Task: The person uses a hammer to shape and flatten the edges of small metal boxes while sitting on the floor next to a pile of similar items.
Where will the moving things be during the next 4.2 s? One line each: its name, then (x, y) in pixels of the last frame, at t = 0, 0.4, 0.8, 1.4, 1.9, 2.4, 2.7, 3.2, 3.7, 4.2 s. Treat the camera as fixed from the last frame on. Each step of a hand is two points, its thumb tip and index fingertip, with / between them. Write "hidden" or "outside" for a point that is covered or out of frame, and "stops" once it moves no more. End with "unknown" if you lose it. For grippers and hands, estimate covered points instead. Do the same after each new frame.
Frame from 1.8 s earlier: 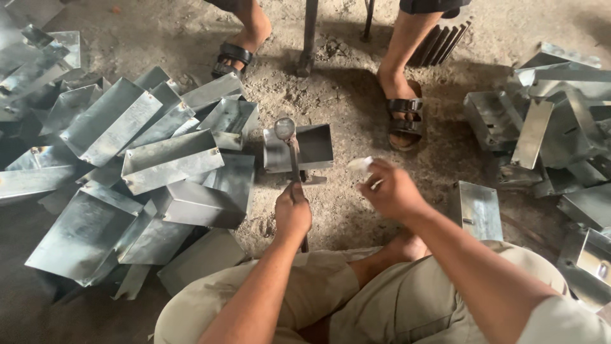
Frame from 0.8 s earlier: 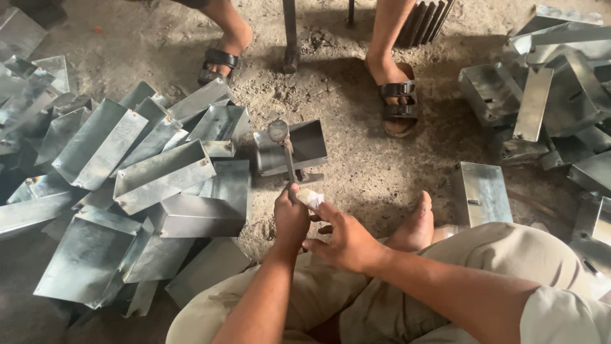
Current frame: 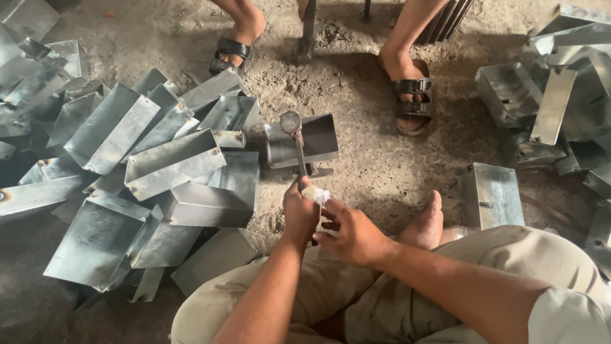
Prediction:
hammer-shaped punch tool: (301, 162) (302, 163) (302, 164) (305, 165) (308, 182) (337, 252) stops
dark sheet metal box: (302, 140) (302, 140) (302, 140) (302, 140) (302, 140) (298, 144) (300, 183) hidden hidden hidden
galvanized metal box: (175, 164) (175, 164) (175, 164) (175, 164) (175, 164) (175, 164) (175, 164) (175, 164) (214, 148) (304, 138)
left hand: (306, 177)/(317, 187) (306, 178)/(317, 189) (306, 178)/(317, 188) (313, 186)/(317, 187) (308, 210)/(307, 197) (310, 173)/(299, 155) (280, 197)/(275, 182) (85, 231)/(63, 218) (199, 178)/(205, 173) (290, 163)/(296, 157)
right hand: (317, 236)/(315, 209) (320, 230)/(316, 204) (319, 229)/(317, 203) (320, 227)/(316, 204) (347, 186)/(349, 163) (356, 172)/(363, 157) (364, 169)/(364, 147) (350, 183)/(348, 160) (359, 180)/(358, 162) (368, 165)/(385, 159)

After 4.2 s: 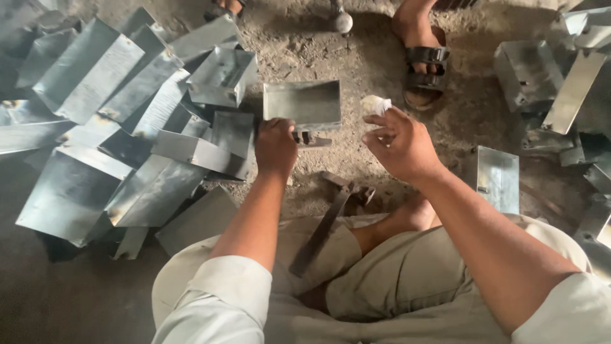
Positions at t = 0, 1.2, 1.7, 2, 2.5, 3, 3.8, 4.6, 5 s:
hammer-shaped punch tool: (327, 222) (340, 207) (324, 145) (299, 130) (303, 127) (306, 127) (335, 177) (346, 220) (346, 220)
galvanized metal box: (302, 105) (306, 107) (306, 107) (306, 107) (306, 107) (306, 107) (306, 107) (288, 105) outside
left hand: (286, 131)/(292, 125) (337, 228)/(327, 215) (325, 164)/(323, 144) (306, 151)/(301, 138) (307, 150)/(303, 138) (305, 148)/(310, 142) (317, 204)/(316, 194) (279, 136)/(278, 135) outside
right hand: (367, 139)/(385, 134) (370, 137)/(388, 132) (418, 108)/(422, 92) (309, 203)/(307, 179) (309, 198)/(312, 179) (310, 199)/(312, 182) (373, 129)/(380, 97) (382, 125)/(386, 99) (391, 125)/(394, 96)

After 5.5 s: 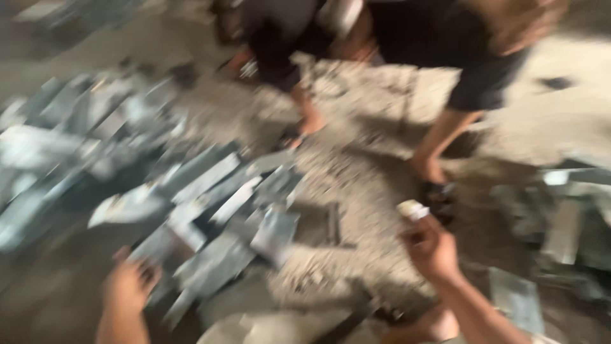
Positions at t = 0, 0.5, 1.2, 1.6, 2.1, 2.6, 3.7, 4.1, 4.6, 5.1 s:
hammer-shaped punch tool: (351, 320) (351, 320) (351, 320) (351, 320) (351, 320) (351, 320) (328, 226) (331, 225) stops
galvanized metal box: (164, 247) (187, 185) (329, 211) stops
left hand: (127, 254)/(140, 250) (193, 224)/(188, 221) (321, 231)/(324, 228) (324, 228)/(327, 226) (325, 228)/(327, 227) (339, 257)/(332, 251) (330, 255)/(336, 241) (332, 244)/(338, 242) (330, 244)/(328, 239) (329, 245)/(329, 239)
right hand: (402, 235)/(409, 212) (400, 243)/(402, 224) (391, 222)/(394, 207) (390, 227)/(396, 220) (392, 228)/(402, 228) (388, 228)/(399, 227) (330, 280)/(335, 267) (333, 278)/(335, 259) (333, 278)/(335, 266) (334, 281)/(331, 257)

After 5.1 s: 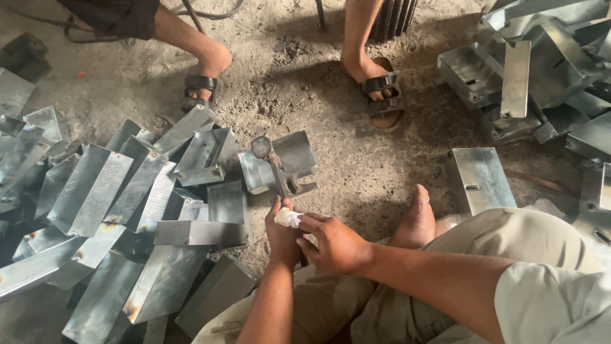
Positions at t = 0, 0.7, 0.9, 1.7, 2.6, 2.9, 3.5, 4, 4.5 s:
hammer-shaped punch tool: (279, 180) (284, 180) (278, 180) (259, 194) hidden hidden hidden hidden (320, 282)
galvanized metal box: (278, 161) (278, 161) (278, 161) (278, 161) (263, 164) (252, 171) (469, 92) outside hidden
left hand: (287, 200)/(287, 192) (288, 201)/(287, 191) (283, 202)/(289, 198) (270, 219)/(274, 215) (260, 181)/(251, 189) (213, 191)/(221, 190) (423, 119)/(411, 97) (278, 227)/(272, 209) (164, 257)/(161, 255)
right hand: (302, 243)/(290, 219) (300, 243)/(290, 222) (299, 246)/(289, 226) (303, 260)/(297, 247) (314, 311)/(301, 295) (336, 327)/(310, 312) unknown

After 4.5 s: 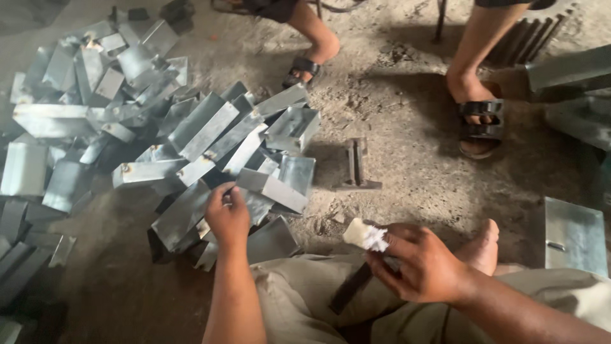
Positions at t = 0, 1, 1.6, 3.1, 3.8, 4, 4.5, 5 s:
hammer-shaped punch tool: (355, 282) (355, 282) (355, 282) (340, 178) (341, 160) (341, 159) (345, 158) (356, 159)
dark sheet metal box: (272, 189) (346, 141) (347, 141) (351, 145) stops
left hand: (237, 188)/(234, 186) (337, 161)/(343, 154) (339, 163)/(343, 158) (348, 194)/(354, 192) (343, 183)/(344, 169) (343, 184)/(344, 170) (343, 181)/(344, 167) (348, 183)/(349, 168)
right hand: (373, 260)/(370, 245) (382, 206)/(377, 184) (399, 182)/(413, 183) (427, 166)/(432, 144) (332, 251)/(326, 217) (330, 250)/(326, 217) (336, 248)/(330, 216) (336, 247)/(331, 215)

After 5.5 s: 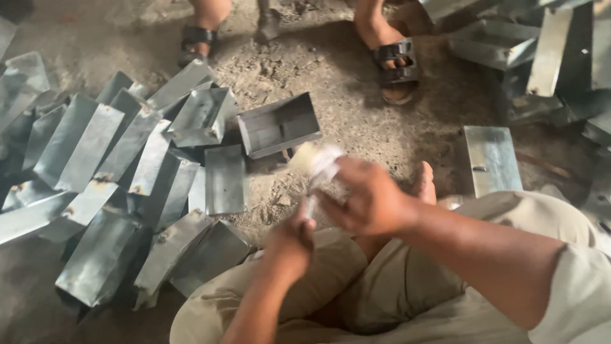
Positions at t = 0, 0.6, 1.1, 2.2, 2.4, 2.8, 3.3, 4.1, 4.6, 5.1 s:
hammer-shaped punch tool: (308, 205) (327, 243) (327, 243) (327, 243) (327, 243) (327, 243) (325, 230) (275, 163) (270, 149) (273, 151)
dark sheet metal box: (279, 125) (282, 149) outside hidden hidden hidden hidden hidden hidden hidden
galvanized metal box: (173, 250) (173, 250) (173, 250) (267, 135) (269, 127) (270, 128) stops
left hand: (305, 214)/(306, 207) (284, 166)/(284, 163) outside (252, 156)/(260, 146) (269, 155)/(274, 147) (272, 153)/(276, 149) (330, 215)/(319, 218) (286, 180)/(297, 188) (278, 170)/(288, 175) (278, 171)/(289, 176)
right hand: (318, 197)/(311, 177) (337, 150)/(332, 137) (357, 137)/(356, 105) (348, 136)/(352, 123) (353, 134)/(350, 114) (344, 139)/(346, 126) (343, 135)/(349, 122) (338, 155)/(336, 140) (299, 262)/(271, 237) (299, 260)/(274, 234)

